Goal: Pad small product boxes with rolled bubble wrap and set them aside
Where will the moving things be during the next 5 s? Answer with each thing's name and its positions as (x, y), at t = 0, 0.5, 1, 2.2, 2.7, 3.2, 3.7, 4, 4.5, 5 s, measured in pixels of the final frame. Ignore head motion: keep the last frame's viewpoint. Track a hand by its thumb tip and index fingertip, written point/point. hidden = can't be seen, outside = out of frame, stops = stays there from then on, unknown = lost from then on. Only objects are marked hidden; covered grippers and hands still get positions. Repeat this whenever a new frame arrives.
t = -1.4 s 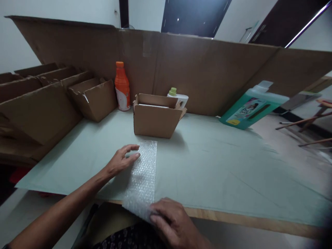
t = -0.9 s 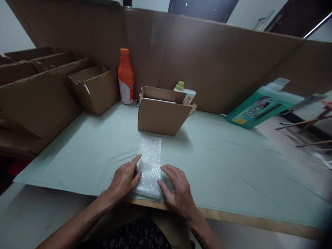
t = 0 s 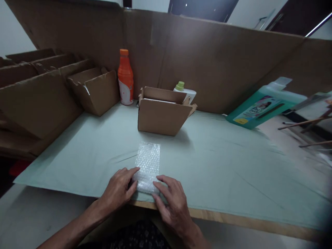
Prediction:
bubble wrap strip: (147, 169) (148, 170) (150, 169) (156, 200) (153, 207) (187, 184) (234, 149) (208, 136) (193, 145) (193, 141)
open cardboard box with white product box: (163, 113) (163, 113) (163, 113) (163, 113) (163, 113) (165, 114) (166, 138) (169, 143) (168, 139) (170, 138)
left hand: (135, 180)/(139, 169) (137, 179)/(143, 169) (141, 174)/(140, 165) (149, 195)/(146, 172) (146, 205)/(143, 177) (163, 119)/(168, 105) (156, 129)/(161, 136) (156, 138)/(163, 144) (158, 134)/(162, 143) (158, 137)/(168, 134)
right hand: (158, 188)/(153, 179) (155, 183)/(151, 175) (154, 175)/(150, 167) (170, 201)/(168, 190) (166, 219)/(162, 206) (207, 189)/(197, 182) (257, 146)/(249, 140) (226, 125)/(218, 121) (196, 134)/(196, 135) (204, 128)/(203, 131)

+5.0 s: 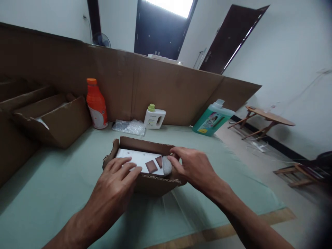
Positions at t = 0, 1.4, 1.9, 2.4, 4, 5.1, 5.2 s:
bubble wrap strip: (167, 165) (165, 162) (164, 162) (157, 157) (18, 129) stops
open cardboard box with white product box: (145, 169) (142, 176) (139, 175) (137, 174) (16, 161) stops
left hand: (131, 176)/(141, 171) (119, 199)/(111, 179) unknown
right hand: (173, 156)/(173, 157) (161, 185)/(161, 174) (162, 192)/(163, 177) (156, 181)/(155, 172) (89, 174)/(82, 166) (89, 173)/(83, 173) (89, 172)/(83, 173)

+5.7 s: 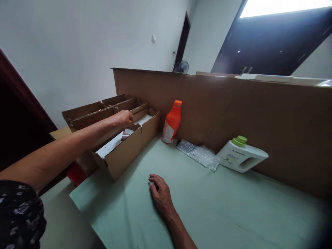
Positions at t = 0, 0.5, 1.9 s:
left hand: (130, 124)/(132, 126) (128, 133)/(130, 130) (132, 126)/(128, 127)

